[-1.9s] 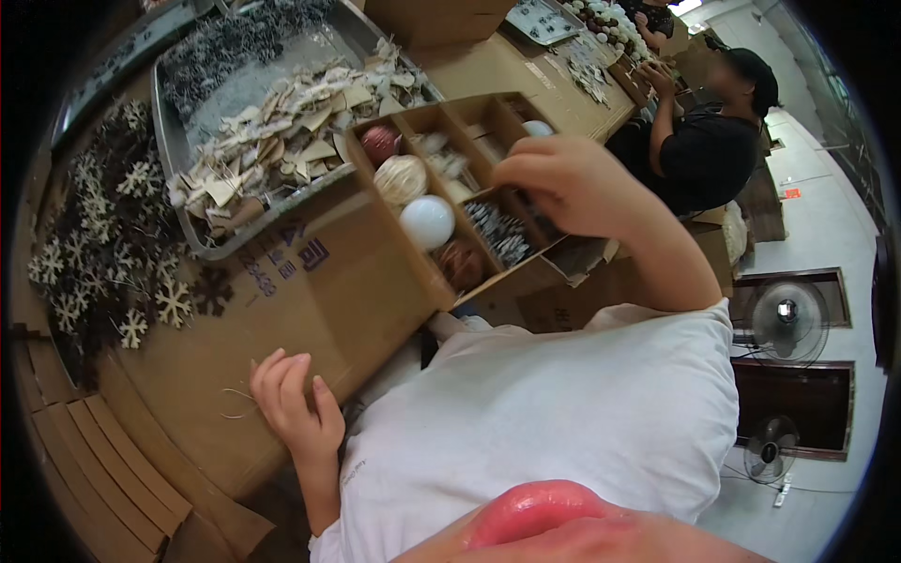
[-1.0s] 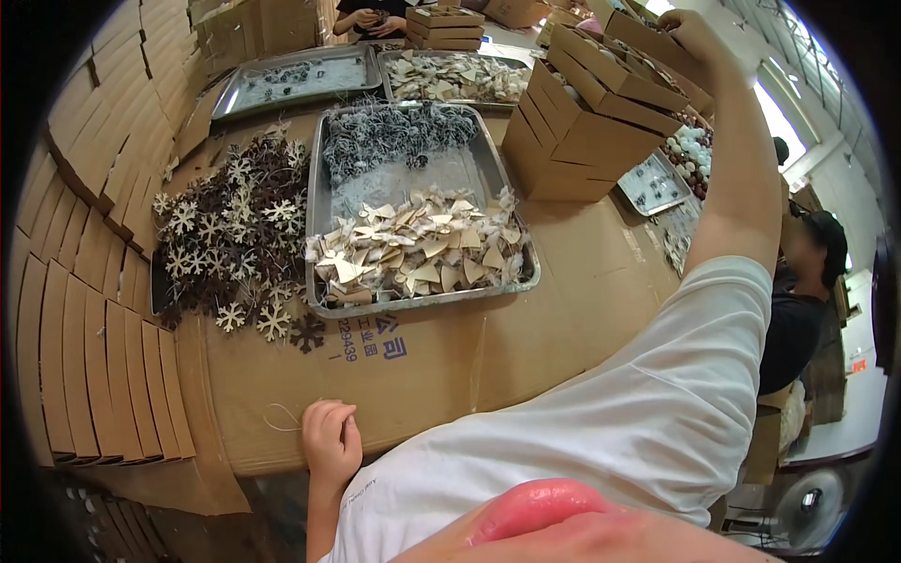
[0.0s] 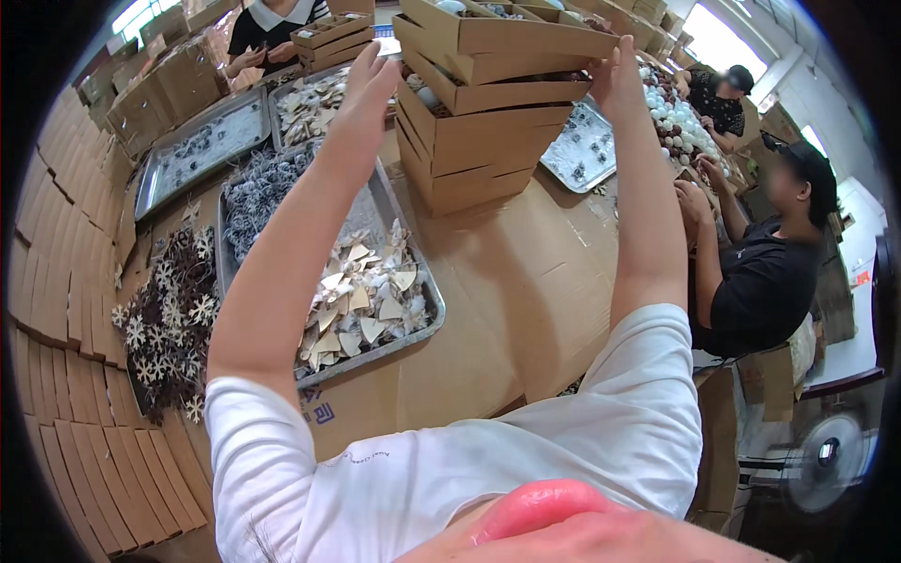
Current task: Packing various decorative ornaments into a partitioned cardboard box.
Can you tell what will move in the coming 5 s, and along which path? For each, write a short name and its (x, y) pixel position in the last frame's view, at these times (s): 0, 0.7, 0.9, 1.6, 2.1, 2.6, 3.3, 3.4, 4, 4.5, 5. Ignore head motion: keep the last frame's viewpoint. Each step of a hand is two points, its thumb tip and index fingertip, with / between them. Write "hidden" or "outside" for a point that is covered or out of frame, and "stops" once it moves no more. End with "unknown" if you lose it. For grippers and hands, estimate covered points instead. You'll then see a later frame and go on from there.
partitioned cardboard box full of ornaments: (510, 37) (525, 43) (525, 40) (515, 43) (519, 57) (492, 52) stops
left hand: (391, 61)/(373, 48) (423, 33)/(457, 36) (421, 29)/(458, 34) (417, 4)/(438, 17) (431, 9)/(435, 9) (232, 143)/(272, 108) (181, 440)/(181, 373) (184, 456)/(182, 391) outside unknown
right hand: (627, 37)/(590, 30) (608, 56)/(578, 48) (607, 51)/(577, 43) (600, 20)/(572, 20) (605, 40)/(574, 38) (546, 240)/(571, 215) (540, 271)/(551, 256) (540, 273)/(549, 258) (550, 267)/(554, 264) stops

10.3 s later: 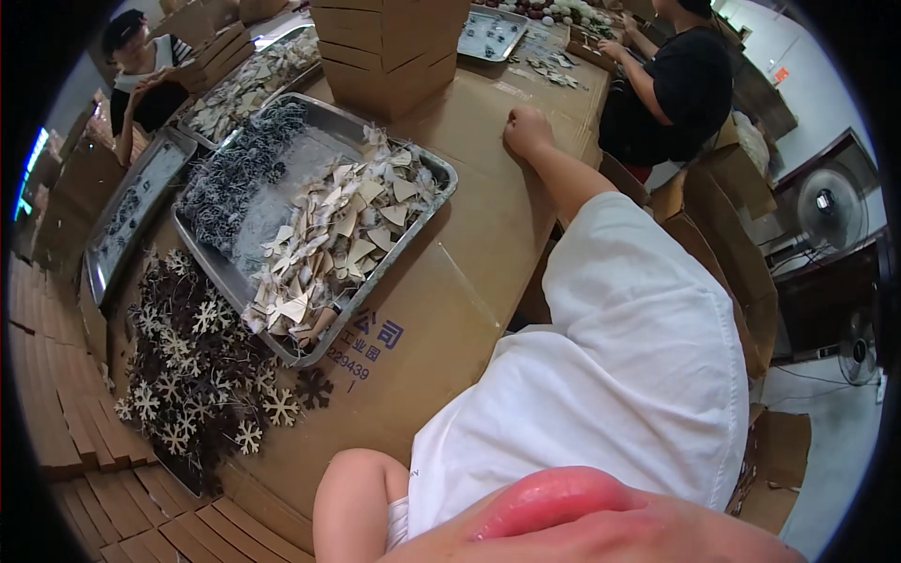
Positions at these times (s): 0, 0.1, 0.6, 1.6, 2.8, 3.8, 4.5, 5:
partitioned cardboard box with ball ornaments: (591, 49) (591, 49) (591, 49) (591, 49) (558, 216) (425, 331) stops
wooden angel with white feather wings: hidden hidden hidden hidden hidden (331, 211) (331, 126) (285, 255)
left hand: outside outside outside outside outside (413, 403)/(399, 392) (349, 301)/(344, 298) (253, 251)/(273, 218)
right hand: (513, 122)/(514, 122) (513, 122)/(513, 122) (511, 122)/(511, 121) (505, 127)/(501, 123) (570, 179)/(556, 177) (344, 211)/(334, 204) (333, 127)/(328, 120) (314, 254)/(297, 254)

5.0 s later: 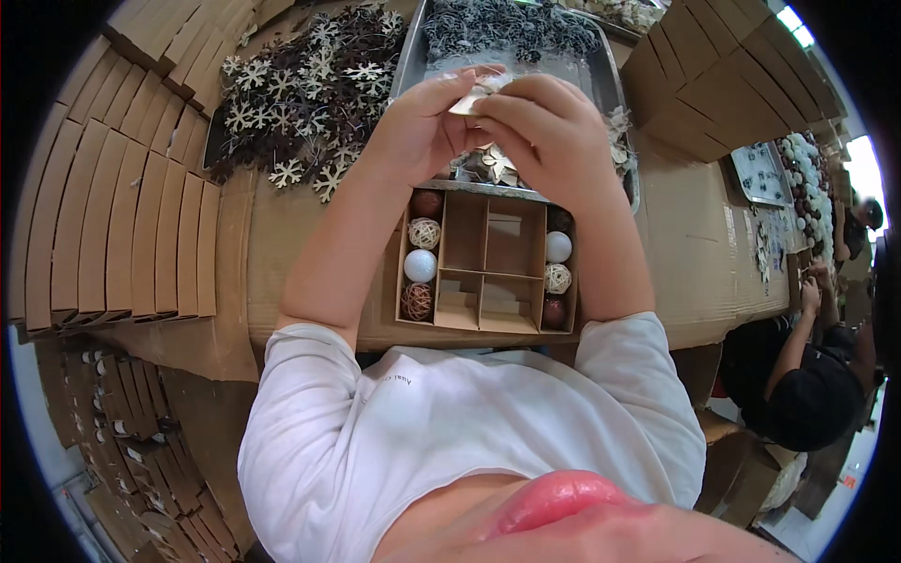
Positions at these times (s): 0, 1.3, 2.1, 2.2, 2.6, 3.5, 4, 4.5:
partitioned cardboard box with ball ornaments: (487, 262) (487, 262) (487, 262) (487, 262) (487, 262) (466, 268) stops
wooden angel with white feather wings: (479, 96) (492, 133) (505, 125) (496, 146) (425, 231) (437, 224) hidden hidden
left hand: (463, 66)/(501, 68) (486, 164)/(503, 147) (504, 152)/(505, 128) (503, 165)/(508, 136) (436, 272)/(448, 263) (453, 285)/(452, 276) stops
right hand: (499, 120)/(489, 103) (545, 74)/(516, 67) (528, 160)/(525, 108) (526, 157)/(525, 117) (499, 213)/(491, 209) (477, 219)/(489, 213) (485, 231)/(486, 221) (484, 232)/(486, 230)

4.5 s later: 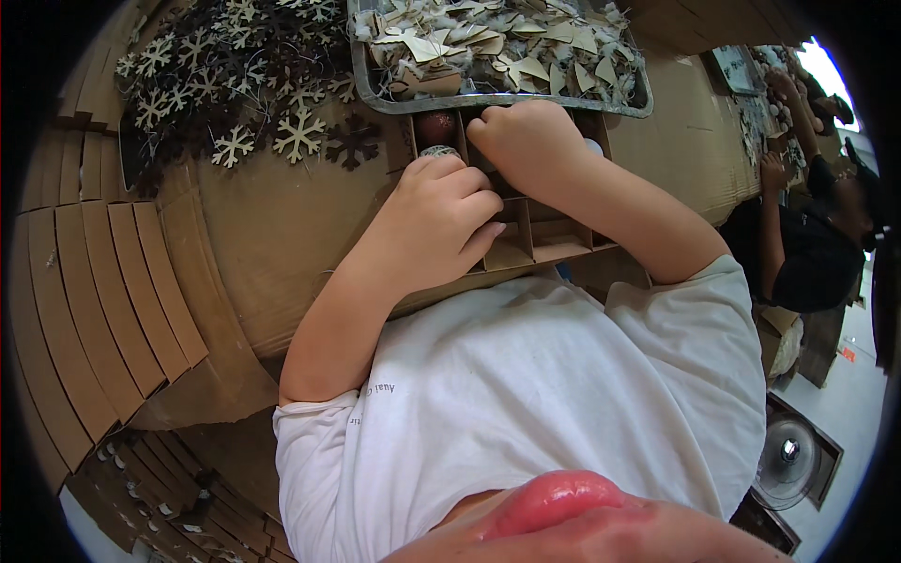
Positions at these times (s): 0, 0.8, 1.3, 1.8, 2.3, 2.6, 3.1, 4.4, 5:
wooden angel with white feather wings: hidden (542, 34) (556, 81) (500, 104) (511, 119) (506, 102) (481, 71) (601, 193) (495, 159)
left hand: (490, 226)/(491, 212) (460, 177)/(482, 157) (559, 122)/(535, 52) (523, 120)/(514, 52) (525, 125)/(527, 55) (505, 116)/(513, 83) (482, 88)/(478, 77) (581, 210)/(585, 204) (450, 74)/(449, 65)
right hand: (496, 149)/(498, 146) (550, 10)/(537, 11) (560, 50)/(552, 38) (516, 111)/(502, 73) (525, 108)/(522, 92) (542, 54)/(540, 41) (510, 139)/(510, 123) (618, 164)/(599, 170) (487, 139)/(489, 125)

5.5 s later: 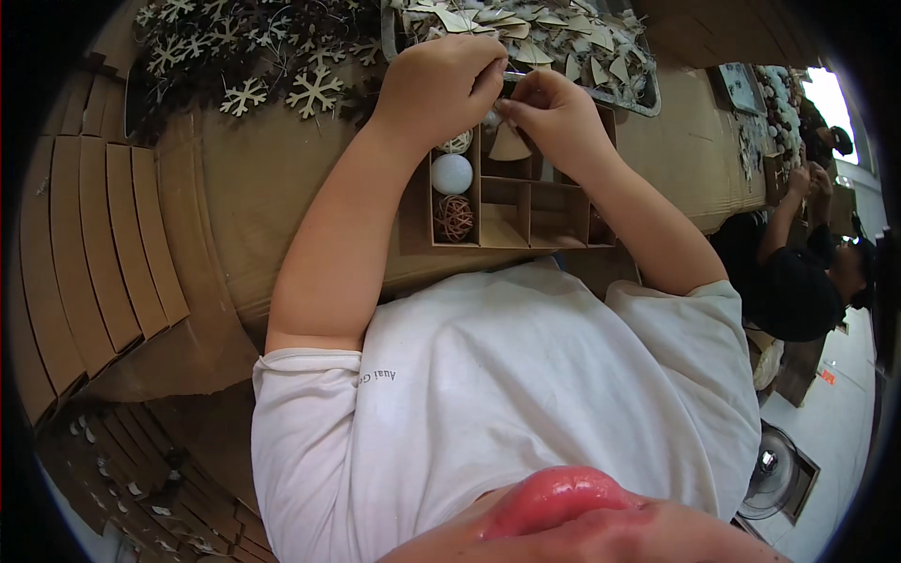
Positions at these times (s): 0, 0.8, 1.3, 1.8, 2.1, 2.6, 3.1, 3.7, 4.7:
wooden angel with white feather wings: (507, 135) (505, 132) (550, 117) (531, 137) (526, 143) (513, 144) (540, 103) (513, 130) (488, 150)
left hand: (498, 66)/(499, 54) (497, 67)/(502, 50) (504, 121)/(533, 87) (488, 90)/(510, 83) (486, 84)/(510, 62) (484, 75)/(496, 74) (518, 122)/(535, 123) (469, 115)/(443, 126) (467, 113)/(439, 123)
right hand: (502, 108)/(511, 103) (516, 119)/(518, 101) (567, 110)/(571, 77) (545, 125)/(539, 98) (536, 133)/(532, 115) (524, 145)/(526, 128) (575, 99)/(573, 84) (527, 112)/(535, 112) (506, 138)/(491, 120)

